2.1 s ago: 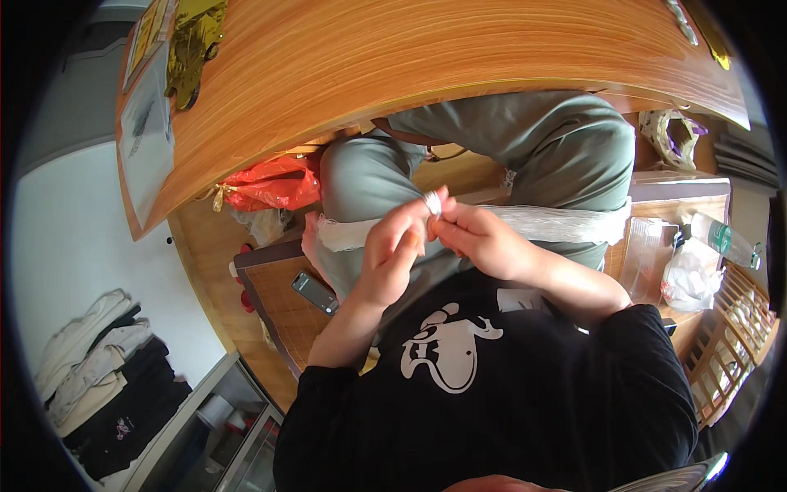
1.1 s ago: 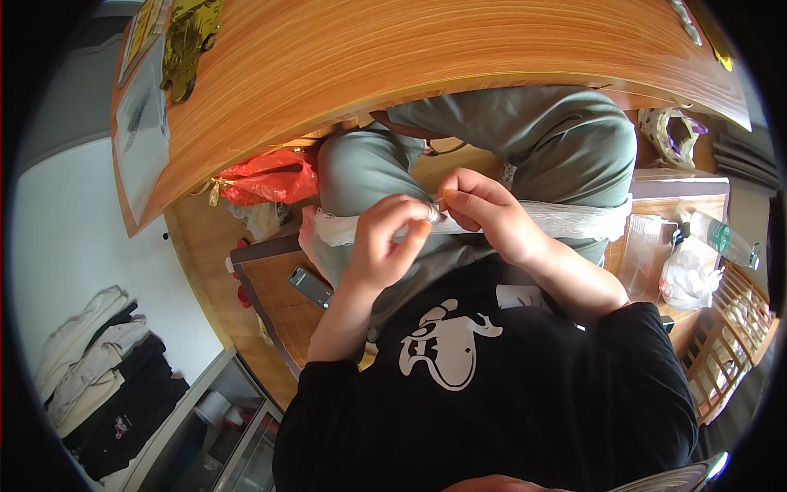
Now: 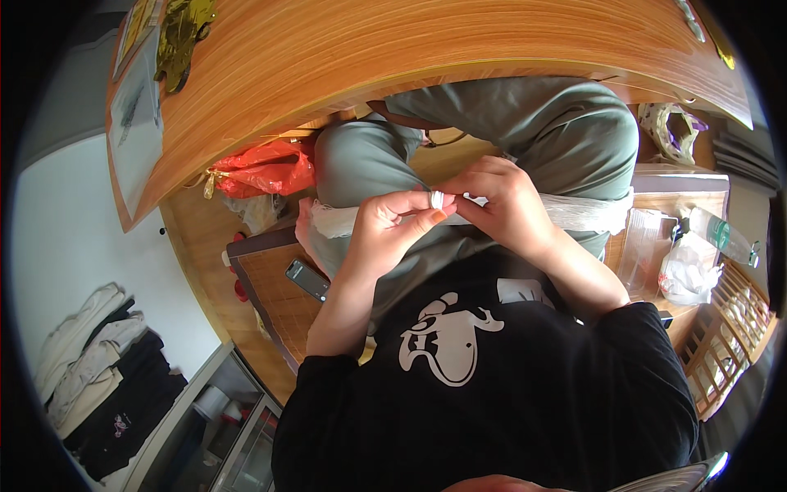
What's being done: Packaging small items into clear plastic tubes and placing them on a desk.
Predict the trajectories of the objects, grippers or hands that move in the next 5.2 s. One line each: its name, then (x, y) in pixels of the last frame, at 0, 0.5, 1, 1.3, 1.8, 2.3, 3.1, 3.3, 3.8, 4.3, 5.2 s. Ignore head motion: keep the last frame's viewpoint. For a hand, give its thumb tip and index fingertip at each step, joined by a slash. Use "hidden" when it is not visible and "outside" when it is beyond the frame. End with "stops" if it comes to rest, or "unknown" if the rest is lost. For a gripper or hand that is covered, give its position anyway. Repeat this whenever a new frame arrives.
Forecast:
white ribbon strand (coil): (437, 199) (446, 220) (461, 233) (458, 234) (450, 219) (491, 183) (705, 58) (699, 52) (707, 55) stops
left hand: (439, 211)/(447, 199) (443, 234)/(452, 225) (457, 241)/(465, 238) (459, 248)/(461, 240) (445, 229)/(417, 207) (441, 214)/(434, 182) (406, 202)/(404, 223) (402, 193)/(396, 223) (352, 170)/(355, 197) (335, 188)/(342, 214) (349, 209)/(380, 200)
right hand: (453, 198)/(448, 187) (454, 208)/(458, 213) (452, 210)/(464, 224) (455, 211)/(465, 222) (474, 216)/(449, 195) (512, 183)/(509, 178) (715, 64)/(715, 57) (710, 54)/(710, 51) (722, 92)/(724, 79) (499, 185)/(499, 183) (493, 182)/(492, 175)

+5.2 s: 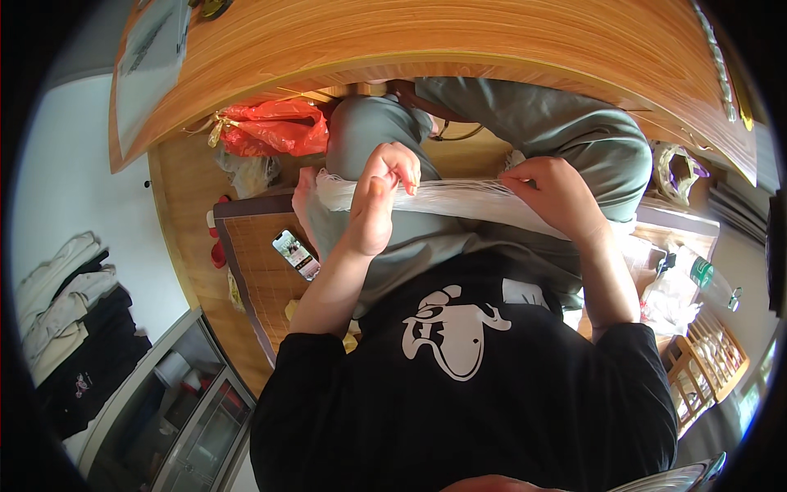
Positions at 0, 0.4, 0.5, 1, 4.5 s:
white ribbon strand (coil): hidden (490, 185) (491, 184) (538, 178) (361, 174)
left hand: (381, 179)/(408, 178) (467, 186)/(464, 167) (471, 189)/(465, 184) (466, 198)/(466, 177) (273, 183)/(259, 155)
right hand: (514, 183)/(512, 176) (510, 185)/(515, 181) (513, 185)/(523, 184) (588, 183)/(591, 178) (686, 212)/(699, 176)

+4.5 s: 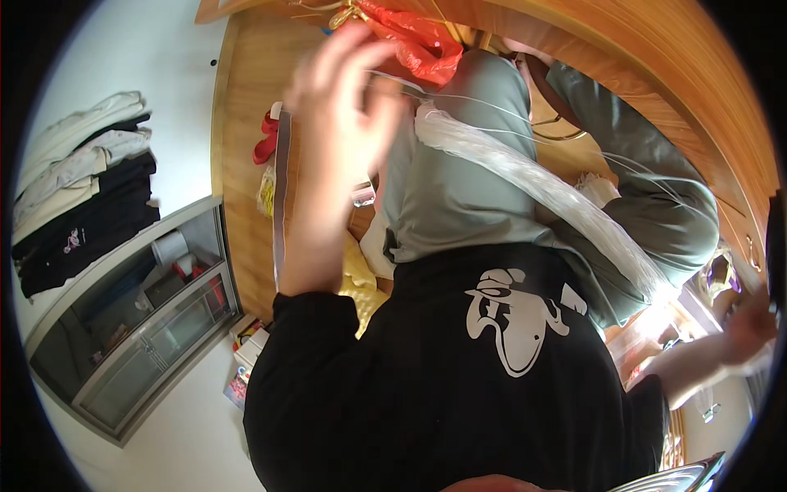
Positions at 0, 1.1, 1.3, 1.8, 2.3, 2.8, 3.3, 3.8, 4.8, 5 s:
white ribbon strand (coil): (516, 123) (582, 197) (566, 208) (558, 196) (557, 169) (563, 157) (546, 180) (564, 185) (581, 149) (544, 211)
left hand: (394, 89)/(395, 53) (572, 182)/(562, 207) (565, 185)/(549, 207) (558, 165)/(570, 177) (541, 148)/(544, 166) (560, 185)/(561, 169) (521, 178)/(548, 193) (558, 207)/(552, 170) (552, 188)/(567, 150) (492, 139)/(543, 204)
right hand: (739, 306)/(756, 284) (583, 220)/(582, 210) (575, 208)/(568, 218) (570, 218)/(561, 219) (594, 183)/(578, 200) (569, 208)/(554, 224) (567, 206)/(554, 221) (586, 204)/(570, 218) (589, 212)/(575, 221) (605, 205)/(596, 210)

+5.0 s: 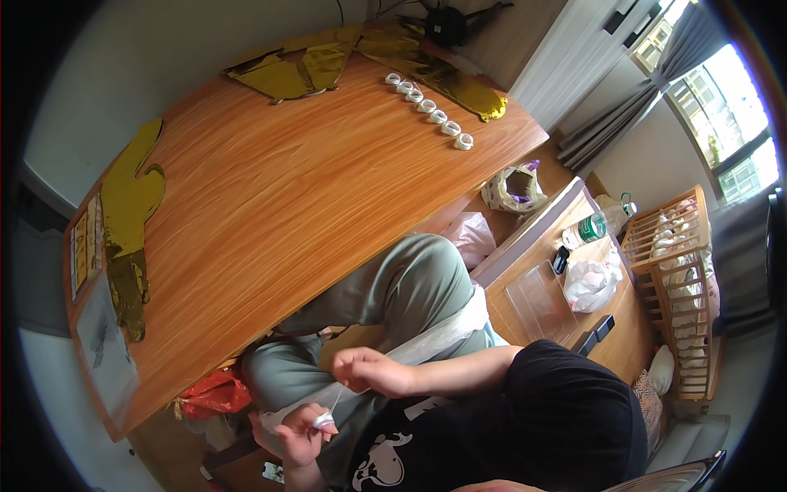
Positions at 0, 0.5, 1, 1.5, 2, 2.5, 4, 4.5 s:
white ribbon strand (coil): (322, 421) (326, 423) (328, 397) (316, 370) (320, 375) (322, 381) hidden (343, 385)
left hand: (266, 428)/(322, 417) (286, 427)/(325, 409) (321, 407)/(325, 393) (307, 383)/(322, 368) (331, 385)/(330, 377) (323, 387)/(328, 375) (350, 404)/(354, 396) (336, 393)/(325, 385)
right hand: (346, 375)/(347, 382) (335, 383)/(342, 391) (334, 372)/(339, 381) (337, 361)/(336, 374) (333, 373)/(337, 383) (343, 378)/(337, 383) (345, 401)/(349, 388) (351, 383)/(332, 377)

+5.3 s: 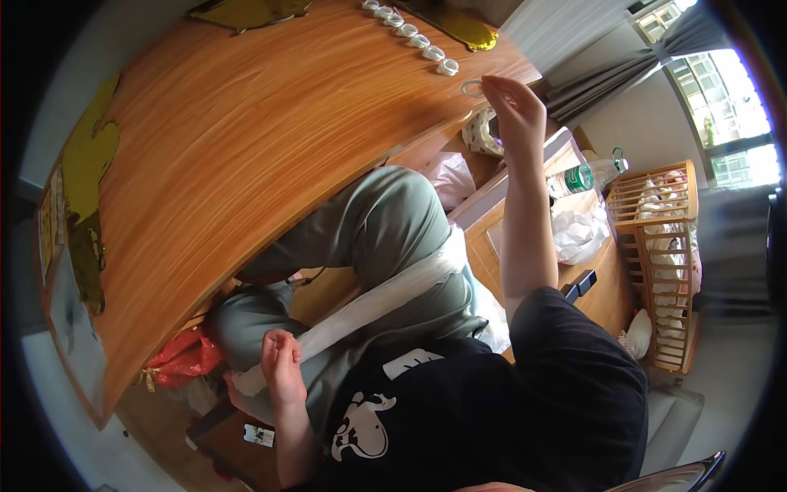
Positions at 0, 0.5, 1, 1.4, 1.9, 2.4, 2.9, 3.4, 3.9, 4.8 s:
white ribbon strand (coil): (473, 89) (489, 84) (455, 83) (456, 80) (462, 79) stops
left hand: (286, 338)/(286, 337) (277, 340)/(277, 340) (273, 341)/(273, 341) (267, 340)/(269, 339) unknown
right hand: (484, 89)/(484, 80) (498, 75)/(498, 70) (465, 76)/(469, 69) (462, 85)/(472, 68) (467, 88)/(472, 71) (472, 83)/(472, 72) (498, 84)/(492, 73) (350, 294)/(338, 286) (351, 291)/(347, 292) (360, 290)/(360, 286)

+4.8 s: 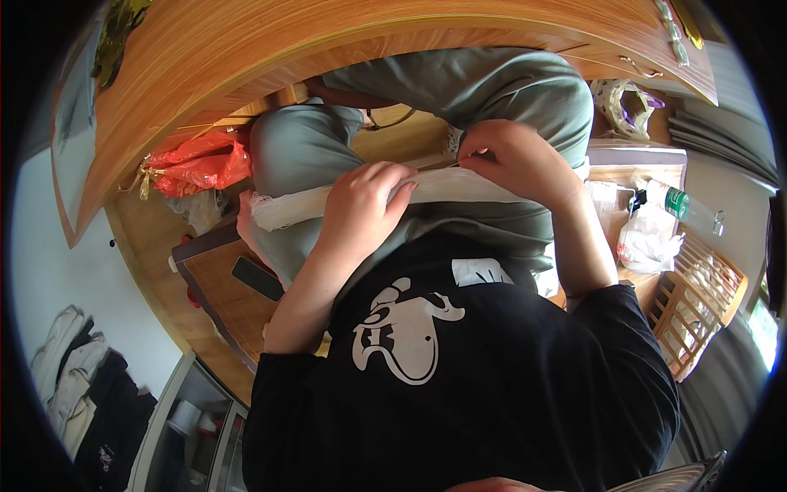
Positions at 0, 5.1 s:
white ribbon strand (coil): (440, 169) (647, 32)
right hand: (473, 159)/(474, 156) (572, 251)/(621, 67)

